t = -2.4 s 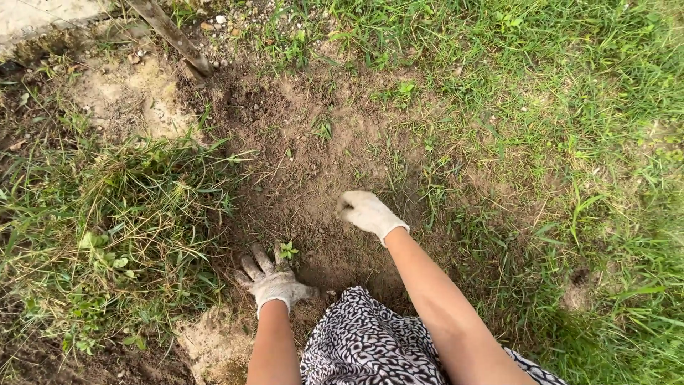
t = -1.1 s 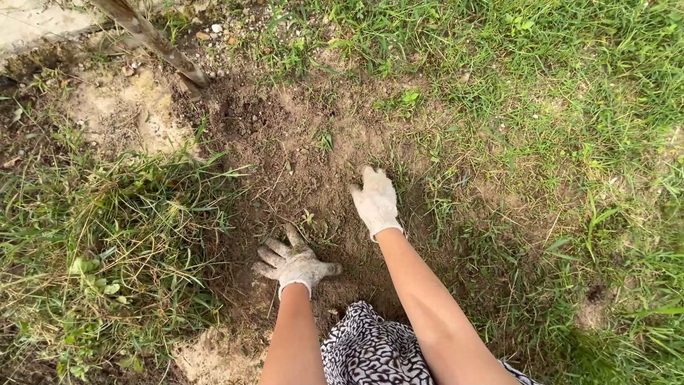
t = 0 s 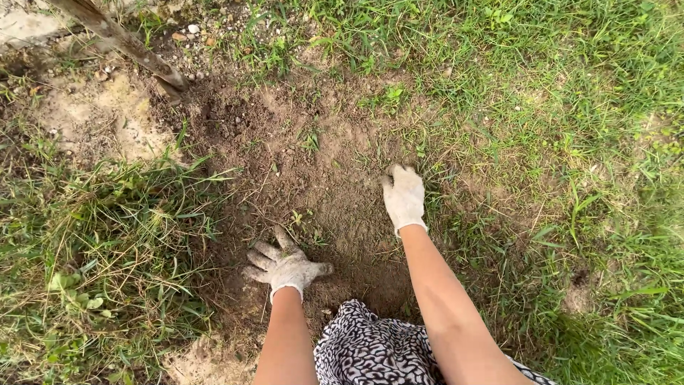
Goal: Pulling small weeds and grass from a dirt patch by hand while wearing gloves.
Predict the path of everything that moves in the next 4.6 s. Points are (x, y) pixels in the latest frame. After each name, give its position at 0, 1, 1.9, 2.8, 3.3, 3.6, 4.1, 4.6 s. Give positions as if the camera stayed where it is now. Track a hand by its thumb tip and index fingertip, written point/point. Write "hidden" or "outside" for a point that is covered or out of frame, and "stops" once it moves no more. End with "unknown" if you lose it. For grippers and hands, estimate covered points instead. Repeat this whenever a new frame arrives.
right hand: (382, 180)/(389, 176) (369, 175)/(370, 167) (361, 164)/(366, 164) (352, 176)/(352, 174) (348, 174)/(349, 172) (345, 176)/(350, 168) (346, 181)/(349, 181) (348, 149)/(350, 141)

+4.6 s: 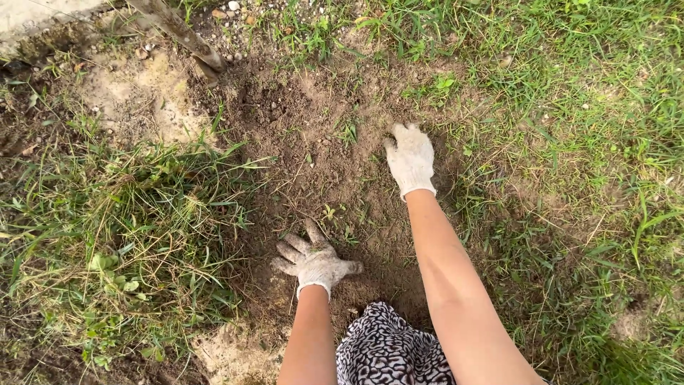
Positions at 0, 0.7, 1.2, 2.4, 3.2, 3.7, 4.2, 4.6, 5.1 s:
right hand: (389, 141)/(391, 132) (379, 137)/(381, 129) (359, 176)/(366, 176) (399, 181)/(404, 182) (430, 168)/(436, 169) (405, 150)/(386, 148) (420, 158)/(384, 167) (397, 164)/(402, 175) (364, 206)/(360, 187)

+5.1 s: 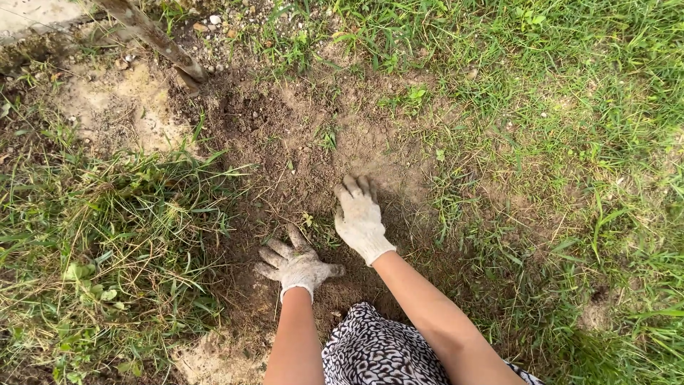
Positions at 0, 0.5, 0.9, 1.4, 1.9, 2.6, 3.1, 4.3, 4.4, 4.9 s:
right hand: (343, 210)/(339, 192) (349, 164)/(350, 157) (354, 159)/(362, 154) (341, 185)/(335, 172) (369, 165)/(368, 161) (356, 179)/(358, 172) (354, 183)/(359, 169) (374, 176)/(374, 174) (376, 175)/(375, 171) (380, 174)/(381, 172)

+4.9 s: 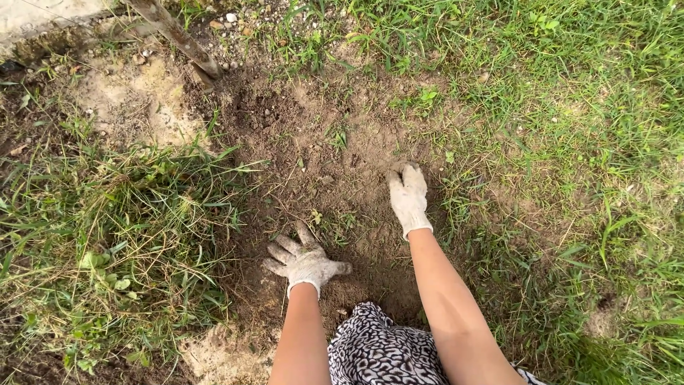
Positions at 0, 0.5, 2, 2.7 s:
right hand: (391, 173)/(391, 172) (357, 194)/(352, 191) (353, 192)/(350, 185) (349, 184)/(351, 176)

